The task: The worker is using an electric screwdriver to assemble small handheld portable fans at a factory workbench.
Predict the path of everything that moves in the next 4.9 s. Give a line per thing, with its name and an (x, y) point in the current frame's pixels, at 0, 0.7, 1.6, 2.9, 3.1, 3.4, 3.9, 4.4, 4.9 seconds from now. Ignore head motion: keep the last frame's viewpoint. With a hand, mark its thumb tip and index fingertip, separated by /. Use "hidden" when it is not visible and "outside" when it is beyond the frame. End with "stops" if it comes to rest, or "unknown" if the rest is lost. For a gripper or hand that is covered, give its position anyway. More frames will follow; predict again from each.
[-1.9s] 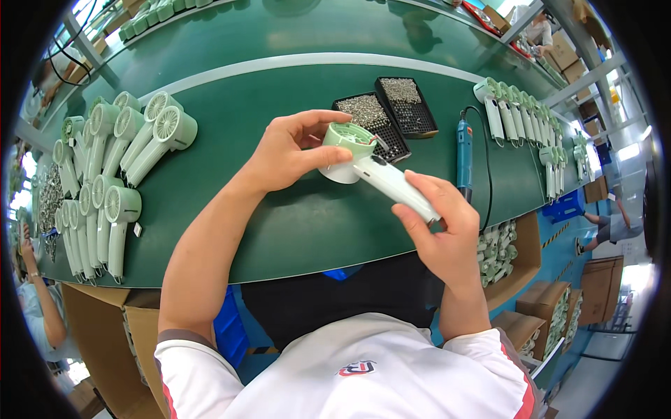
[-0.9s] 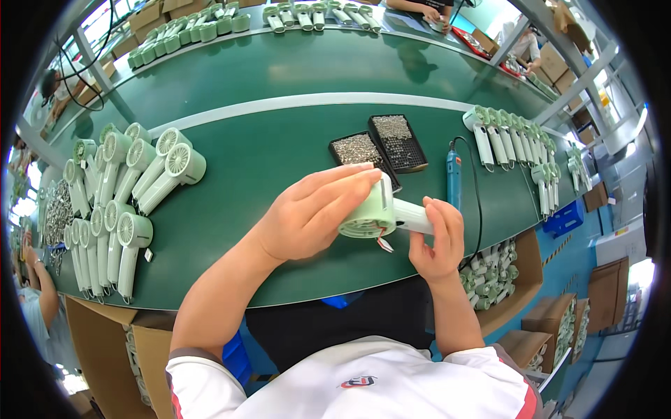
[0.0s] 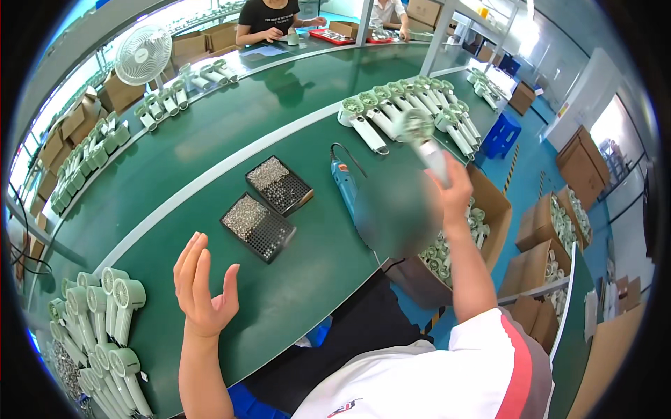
mint green handheld fan: (426, 149) (436, 133) (427, 149) stops
mint green handheld fan: (132, 381) (132, 381) (132, 383) (220, 328) (227, 338) (235, 344) (233, 342) (231, 312) (219, 323)
left hand: (230, 264)/(208, 246) (220, 268)/(205, 246) (143, 391)/(126, 384) (223, 335)/(217, 302) (234, 349)/(223, 313) (244, 357)/(228, 319) (244, 356)/(225, 315) (241, 330)/(247, 303) (244, 327)/(241, 299)
right hand: (430, 173)/(446, 155) (438, 143)/(445, 137) (441, 200)/(434, 202) (275, 334)/(251, 308) (273, 347)/(256, 323) (266, 354)/(261, 330) (264, 354)/(256, 327) (253, 334)/(249, 315) (254, 326)/(242, 301)

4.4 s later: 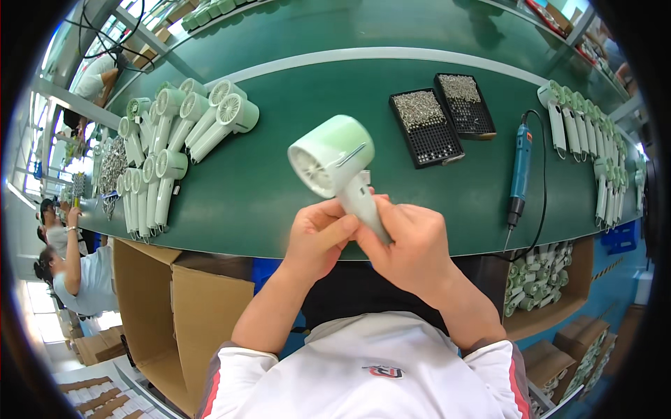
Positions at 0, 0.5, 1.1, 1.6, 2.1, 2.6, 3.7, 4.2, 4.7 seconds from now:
mint green handheld fan: (353, 190) (333, 193) (339, 205) (335, 211) (334, 213) (336, 212) (340, 210) (349, 165) (354, 144)
left hand: (348, 214)/(367, 191) (354, 214)/(369, 183) (346, 230)/(370, 193) (346, 236)/(373, 197) (347, 239)/(373, 197) unknown
right hand: (356, 226)/(367, 204) (362, 218)/(374, 186) (361, 221)/(375, 195) (361, 229)/(374, 210) (359, 233)/(371, 213) (359, 234)/(370, 213) (362, 231)/(375, 210) (364, 224)/(371, 198) (379, 192)/(369, 179)

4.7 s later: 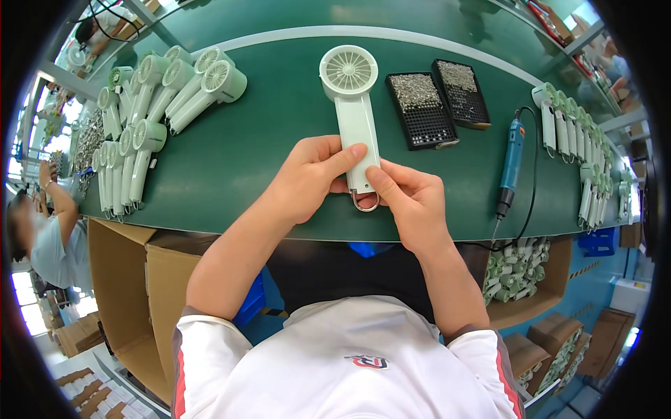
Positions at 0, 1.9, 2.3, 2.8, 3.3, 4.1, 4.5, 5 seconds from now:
mint green handheld fan: (354, 117) (365, 91) (367, 92) (364, 92) (367, 93) (370, 93) stops
teal electric screwdriver: (512, 167) (515, 88) (514, 88) (511, 85) (514, 83) (483, 80) (469, 81) (452, 76)
left hand: (361, 146)/(372, 156) (382, 110)/(374, 125) (382, 111)/(374, 124) (381, 110)/(373, 125) (383, 112)/(375, 126) (387, 112)/(381, 126) stops
right hand: (372, 171)/(361, 157) (516, 58)/(501, 59) (510, 56)/(498, 59) (493, 58)/(486, 62) (498, 65)/(489, 64) (514, 46)/(471, 27) (474, 41)/(449, 39) (446, 49)/(427, 54)

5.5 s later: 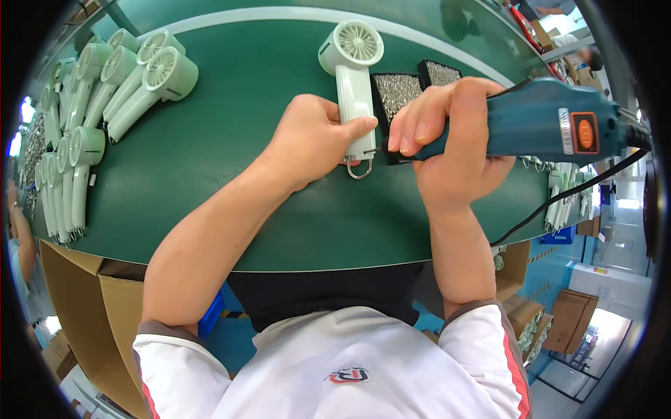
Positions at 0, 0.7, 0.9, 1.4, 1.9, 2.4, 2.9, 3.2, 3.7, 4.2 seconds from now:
mint green handheld fan: (354, 92) (349, 76) (332, 75) (299, 163) (346, 196) (371, 199) (359, 209) (356, 209) (359, 207) (371, 207)
teal electric screwdriver: (503, 126) (500, 157) (496, 154) (502, 175) (502, 175) (502, 175) (502, 175) (501, 168) (501, 158) (583, 137)
left hand: (371, 122)/(356, 137) (354, 120)/(330, 119) (317, 121)/(298, 110) (268, 205)/(270, 170) (357, 252)/(341, 222) (344, 158)/(374, 99) (343, 186)/(398, 123) (338, 188)/(392, 109) (335, 191)/(382, 140) (346, 192)/(386, 144)
right hand: (470, 80)/(444, 118) (493, 160)/(498, 168) (486, 162)/(500, 164) (401, 161)/(408, 101) (392, 163)/(345, 124) (417, 157)/(353, 133) (401, 160)/(338, 139) (414, 151)/(400, 111) (489, 161)/(502, 175) (583, 110)/(572, 84)

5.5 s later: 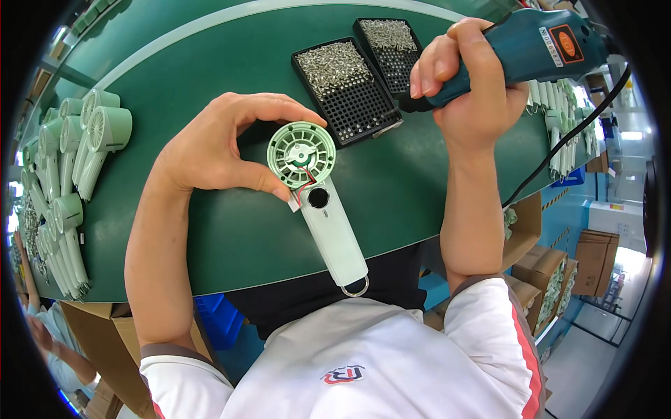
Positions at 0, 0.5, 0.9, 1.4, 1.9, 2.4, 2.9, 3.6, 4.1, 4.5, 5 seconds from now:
mint green handheld fan: (321, 205) (321, 206) (321, 205) (322, 206) (327, 204) (324, 204) (325, 204) (336, 201) (330, 211) (325, 203) (320, 206)
teal electric screwdriver: (501, 61) (495, 58) (497, 60) (519, 70) (511, 57) (445, 42) (425, 39) (389, 91) (375, 71) (536, 71) (506, 65)
left hand: (286, 203)/(318, 128) (289, 199)/(320, 128) (288, 199)/(321, 128) (291, 196)/(324, 126) (296, 192)/(327, 126) (291, 195)/(321, 125) (288, 198)/(317, 128) (310, 193)/(328, 140) (302, 194)/(320, 152) (292, 195)/(324, 127) (283, 204)/(314, 129)
right hand: (473, 33)/(449, 27) (462, 29)/(440, 21) (470, 27)/(444, 18) (509, 29)/(477, 12) outside outside outside/(292, 5) (275, 121)/(282, 119) (269, 107)/(267, 98) (525, 33)/(487, 10) (478, 32)/(446, 23)

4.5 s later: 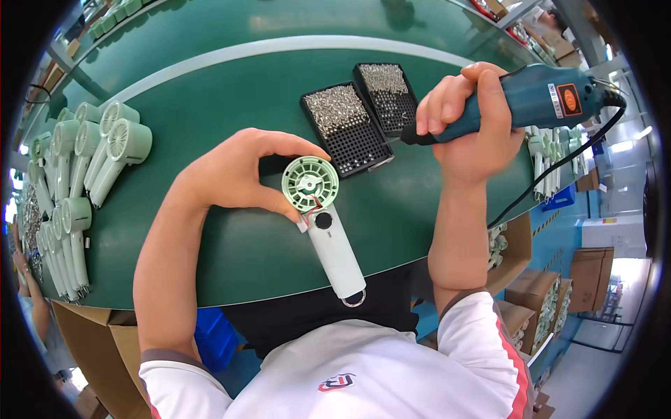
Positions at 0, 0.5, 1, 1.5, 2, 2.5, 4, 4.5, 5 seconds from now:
teal electric screwdriver: (503, 105) (477, 103) (468, 99) (465, 98) (477, 105) (432, 127) (483, 109) (469, 102) (465, 106)
right hand: (491, 75)/(459, 60) (452, 79)/(426, 72) (433, 79)/(413, 81) (431, 77)/(411, 72) (471, 69)/(434, 59) (490, 75)/(383, 58) (476, 82)/(443, 67) (450, 80)/(422, 76) (426, 89)/(408, 88)

